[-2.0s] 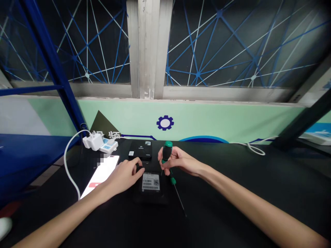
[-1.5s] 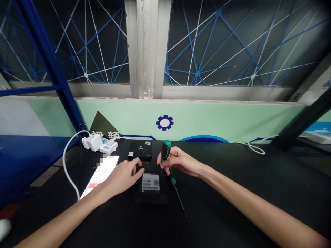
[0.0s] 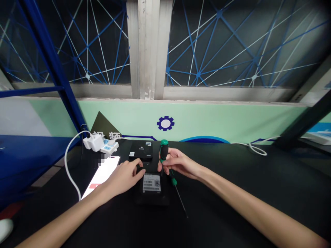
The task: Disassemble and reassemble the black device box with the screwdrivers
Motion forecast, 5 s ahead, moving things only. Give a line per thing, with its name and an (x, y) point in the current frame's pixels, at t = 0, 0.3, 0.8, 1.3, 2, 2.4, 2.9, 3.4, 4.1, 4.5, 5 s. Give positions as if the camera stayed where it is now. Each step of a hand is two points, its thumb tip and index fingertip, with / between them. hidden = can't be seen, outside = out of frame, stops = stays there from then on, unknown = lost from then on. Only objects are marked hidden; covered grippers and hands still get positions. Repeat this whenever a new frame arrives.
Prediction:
right hand: (162, 164)/(159, 159) (162, 163)/(159, 162) (161, 164)/(159, 161) (162, 164)/(160, 159) (161, 163)/(159, 161) (161, 165)/(157, 158) (162, 166)/(155, 165) (162, 166)/(161, 161) (162, 166)/(154, 165) (161, 165)/(162, 161) (162, 167)/(156, 167)

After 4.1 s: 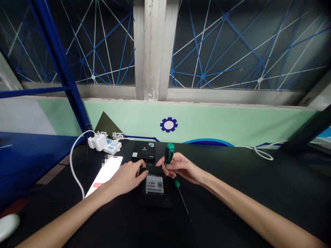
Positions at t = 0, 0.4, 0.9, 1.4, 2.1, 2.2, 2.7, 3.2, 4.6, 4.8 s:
short green-and-black screwdriver: (168, 160) (168, 160) (168, 161) (167, 160) (168, 160) (169, 159) (173, 155) (176, 155) (186, 163) (183, 167)
left hand: (148, 171)/(146, 170) (148, 171)/(146, 171) (148, 171)/(146, 171) (148, 171)/(145, 172) (147, 171)/(145, 171) (147, 171)/(145, 171) (148, 171)/(146, 171) (147, 171)/(146, 170) (152, 179)/(137, 175) (154, 182)/(144, 177)
right hand: (166, 167)/(157, 166) (165, 167)/(165, 163) (166, 168)/(160, 168) (166, 167)/(165, 164) (166, 167)/(164, 164) (166, 166)/(163, 166) (171, 160)/(167, 159) (175, 149)/(174, 158) (178, 140)/(179, 149) (170, 147)/(174, 154)

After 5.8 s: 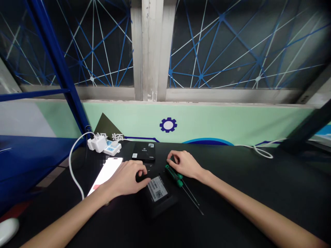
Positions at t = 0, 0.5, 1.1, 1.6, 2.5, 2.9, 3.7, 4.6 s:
short green-and-black screwdriver: (180, 177) (181, 177) (182, 177) (181, 177) (173, 147) (171, 149) stops
left hand: (149, 178)/(144, 179) (149, 172)/(152, 172) (149, 171)/(152, 172) (149, 171)/(151, 172) (153, 177)/(154, 171) (157, 182)/(156, 171) (160, 182)/(159, 171) (157, 182)/(159, 172)
right hand: (169, 160)/(170, 162) (179, 188)/(166, 164) (175, 192)/(167, 168) (178, 193)/(167, 168) (171, 149)/(178, 132) (169, 152)/(175, 133) (167, 152)/(173, 132) (168, 149)/(175, 135)

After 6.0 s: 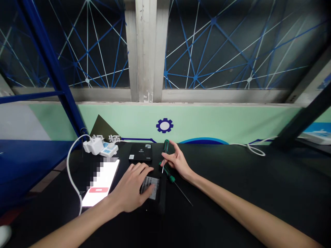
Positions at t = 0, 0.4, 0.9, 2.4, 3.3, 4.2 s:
short green-and-black screwdriver: (165, 154) (165, 154) (173, 151) (181, 183) hidden (178, 189)
left hand: (153, 184)/(156, 172) (152, 183)/(156, 174) (152, 182)/(154, 173) (145, 172)/(139, 172) (138, 166)/(136, 172) (134, 167)/(137, 171)
right hand: (163, 152)/(166, 141) (163, 154)/(168, 139) (172, 147)/(176, 136) (165, 168)/(166, 167) (158, 206)/(157, 178) (159, 215)/(151, 179)

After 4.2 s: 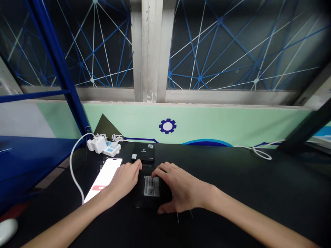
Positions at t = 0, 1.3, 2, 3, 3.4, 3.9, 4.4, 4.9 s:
black box cover with white label: (152, 188) (153, 156) (150, 155) stops
green circuit board: hidden (152, 189) (152, 189) (152, 187) (162, 175) (171, 163) (168, 169) (164, 175)
left hand: (137, 167)/(140, 171) (138, 173)/(133, 183) (138, 174)/(131, 182) (134, 175)/(131, 180) (137, 176)/(132, 184) stops
right hand: (161, 216)/(154, 179) (157, 167)/(166, 157) (161, 169)/(162, 168) (163, 182)/(163, 181) (165, 172)/(165, 173) (170, 163)/(170, 165) (167, 169)/(168, 171) (165, 174)/(166, 176)

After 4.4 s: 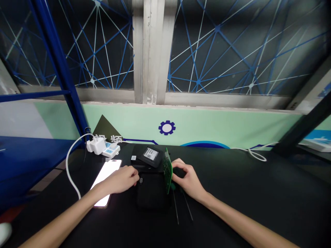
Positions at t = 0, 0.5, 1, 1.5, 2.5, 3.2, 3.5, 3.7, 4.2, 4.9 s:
black box cover with white label: (150, 156) (150, 156) (150, 156) (150, 156) (150, 157) (155, 160) (158, 182) (155, 184) (154, 188) (154, 188)
green circuit board: (168, 170) (164, 176) (157, 184) (153, 189) (154, 191) (154, 191) (154, 191) (154, 191) hidden hidden
left hand: (137, 177)/(133, 186) (137, 176)/(134, 185) (137, 177)/(134, 184) (138, 177)/(134, 184) (139, 177)/(133, 186) (137, 171)/(134, 180) (145, 166)/(145, 170) (145, 168)/(145, 169) (145, 172)/(143, 173) (146, 176)/(144, 173)
right hand: (167, 170)/(167, 172) (164, 176)/(165, 177) (163, 181)/(164, 181) (162, 185)/(162, 184) (161, 169)/(160, 154) (161, 172)/(162, 156) (169, 201)/(169, 178) (167, 205)/(166, 181) (166, 212)/(169, 189) (164, 212)/(170, 192)

